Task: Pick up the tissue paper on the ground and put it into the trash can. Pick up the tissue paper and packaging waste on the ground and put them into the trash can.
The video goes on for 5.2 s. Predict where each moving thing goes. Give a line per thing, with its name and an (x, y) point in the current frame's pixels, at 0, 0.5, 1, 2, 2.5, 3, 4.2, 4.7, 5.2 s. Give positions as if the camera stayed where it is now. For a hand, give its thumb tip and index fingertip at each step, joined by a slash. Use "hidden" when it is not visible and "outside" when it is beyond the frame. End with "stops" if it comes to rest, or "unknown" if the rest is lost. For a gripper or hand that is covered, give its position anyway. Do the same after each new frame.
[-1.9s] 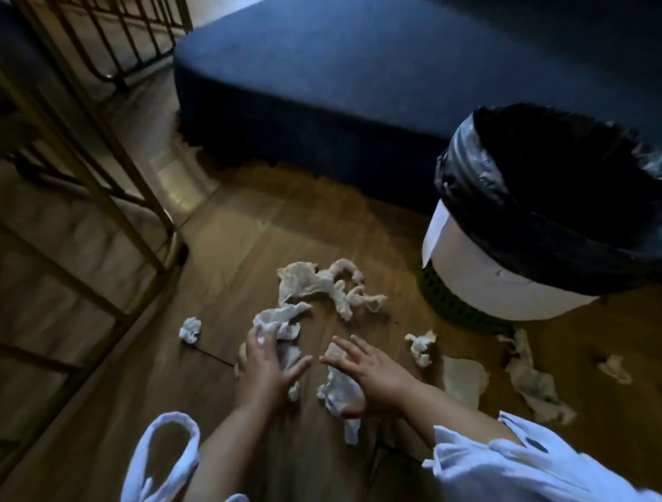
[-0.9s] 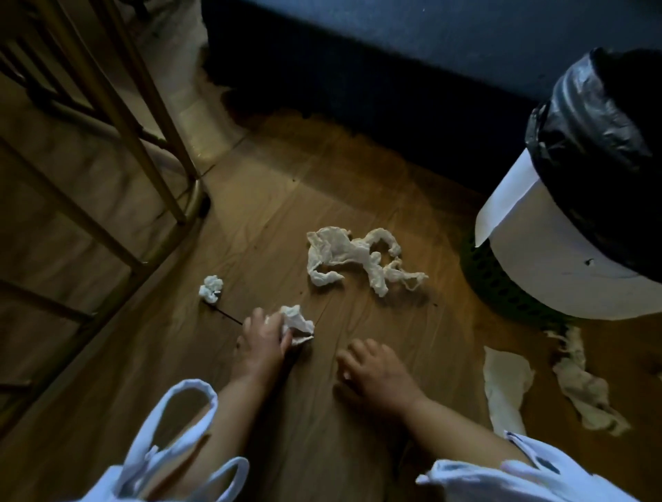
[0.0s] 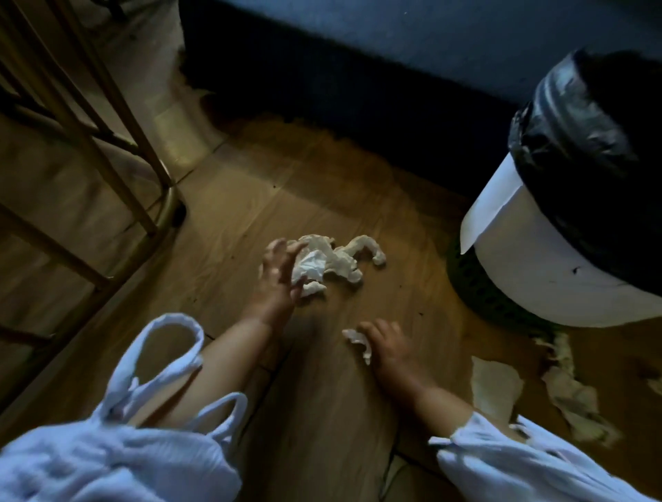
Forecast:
crumpled white tissue bunch: (307, 266) (325, 321) (281, 314) outside hidden hidden hidden hidden hidden
crumpled white tissue bunch: (358, 343) (354, 246) (333, 242) outside hidden hidden hidden hidden hidden
flat white tissue: (495, 389) (495, 389) (495, 389) (495, 389) (495, 389) (502, 422) (545, 390) outside outside
twisted white tissue: (574, 398) (574, 398) (574, 398) (574, 398) (574, 398) (561, 370) (578, 372) outside outside
left hand: (303, 276)/(301, 238) (323, 336)/(313, 324) (287, 323)/(281, 283) outside outside (516, 483)/(525, 418) (589, 405)/(563, 397) outside outside
right hand: (364, 345)/(355, 316) (349, 241)/(361, 227) (347, 239)/(343, 227) outside outside (579, 377)/(598, 349) (596, 407)/(594, 386) outside outside

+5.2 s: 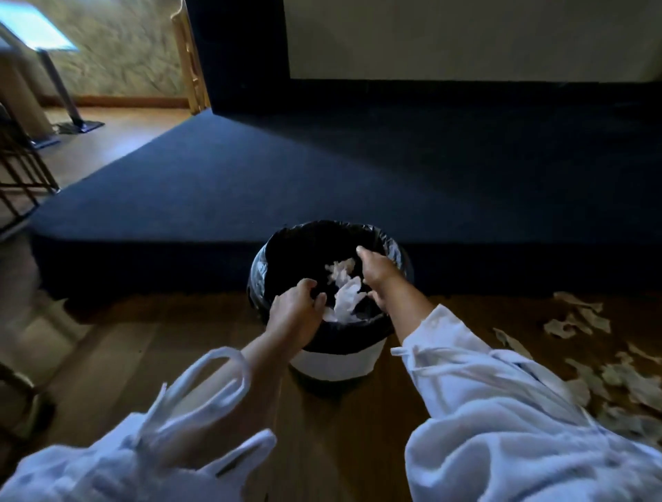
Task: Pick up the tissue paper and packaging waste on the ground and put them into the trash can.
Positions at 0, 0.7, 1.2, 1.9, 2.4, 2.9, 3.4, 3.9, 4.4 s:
left hand: (322, 290)/(314, 279) (325, 326)/(317, 295) outside outside outside outside outside outside (343, 458)/(345, 444)
right hand: (357, 246)/(351, 258) (343, 298)/(342, 288) outside outside outside outside outside outside (467, 458)/(469, 454)

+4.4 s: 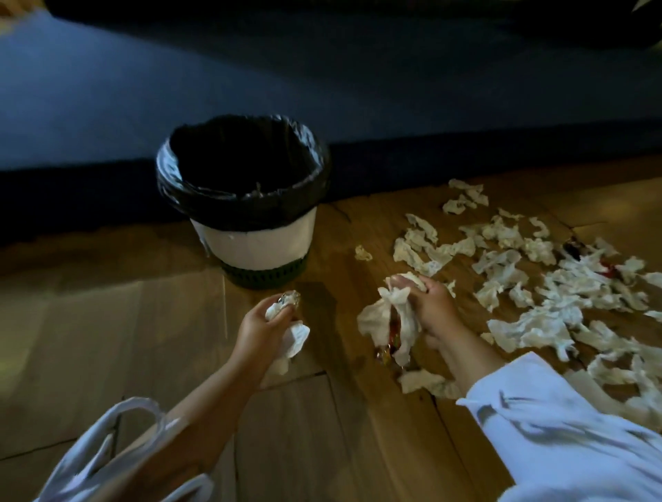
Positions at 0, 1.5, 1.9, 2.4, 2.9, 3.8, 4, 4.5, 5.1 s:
red snack wrapper: (391, 333) (395, 350) (395, 350) (380, 333) (403, 325) (221, 159) (217, 188) hidden hidden
long crumpled tissue bunch: (482, 373) (482, 373) (482, 373) (456, 339) (511, 389) (286, 55) (263, 135) hidden hidden
left hand: (293, 301)/(293, 293) (328, 162)/(326, 146) (422, 337)/(420, 296) (386, 324)/(385, 318) (411, 314)/(415, 302) (211, 143)/(209, 130) (233, 168)/(219, 154) (256, 190)/(253, 176) (260, 180)/(246, 162)
right hand: (391, 276)/(393, 277) (353, 191)/(350, 177) (466, 306)/(467, 309) (444, 365)/(442, 349) (479, 402)/(498, 392) (279, 45)/(280, 64) (259, 105)/(264, 111) (281, 172)/(278, 187) (288, 187)/(297, 162)

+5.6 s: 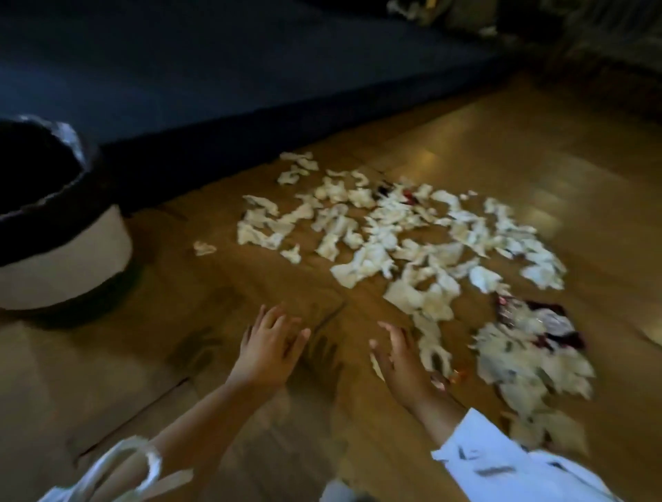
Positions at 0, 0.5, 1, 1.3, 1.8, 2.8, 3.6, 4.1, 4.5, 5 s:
torn tissue scraps: (434, 354) (434, 354) (413, 361) (417, 376) (431, 401) (471, 457) (381, 410) (300, 388) (82, 325) outside
large white tissue bunch: (517, 373) (517, 373) (517, 373) (517, 373) (513, 398) (492, 382) (417, 405) (348, 362) (243, 268) (34, 187)
left hand: (308, 327)/(306, 319) (435, 375)/(413, 338) (434, 375)/(423, 360) (399, 375)/(407, 372) (424, 389)/(424, 387) (484, 454)/(478, 437) (388, 404)/(391, 417) (308, 375)/(305, 397) (88, 281)/(96, 294) outside
right hand: (367, 335)/(375, 321) (480, 397)/(477, 377) (442, 360)/(437, 337) (439, 363)/(433, 353) (551, 405)/(556, 403) (517, 401)/(519, 385) (438, 440)/(428, 396) (343, 374)/(350, 376) (167, 283)/(210, 291) outside

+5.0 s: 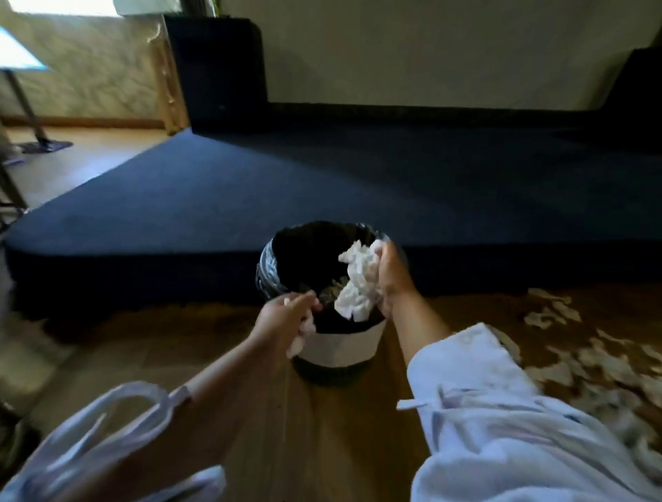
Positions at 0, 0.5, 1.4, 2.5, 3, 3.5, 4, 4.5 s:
torn tissue scraps: (301, 329) (325, 281) hidden hidden hidden hidden hidden hidden
large white tissue bunch: (359, 279) (346, 271) hidden hidden hidden hidden hidden hidden
left hand: (313, 293)/(318, 308) (329, 258)/(325, 263) (403, 384)/(381, 337) outside outside outside outside outside
right hand: (377, 246)/(363, 258) (352, 275)/(351, 275) (438, 412)/(437, 366) outside outside outside outside outside

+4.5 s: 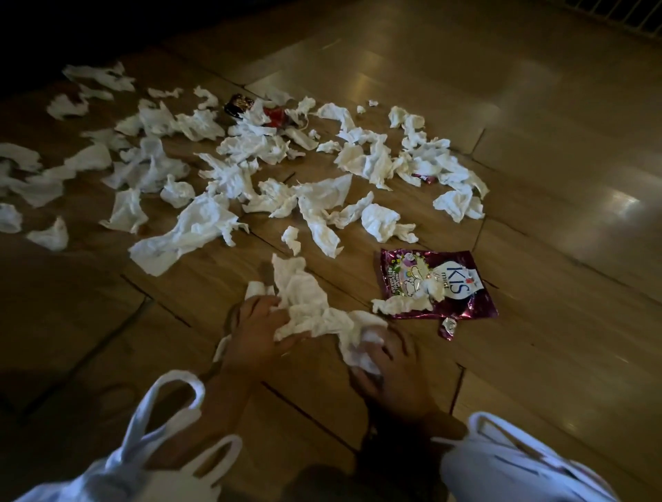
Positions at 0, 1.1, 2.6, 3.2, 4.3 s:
handful of white tissues: (293, 300) (290, 328) (224, 313) hidden hidden
handful of crumpled tissues: (360, 336) (446, 273) (339, 323) hidden hidden
left hand: (306, 334)/(289, 326) (301, 333)/(287, 299) (249, 305)/(239, 309) unknown
right hand: (352, 367)/(355, 345) (441, 267)/(447, 267) (323, 329)/(327, 328) unknown

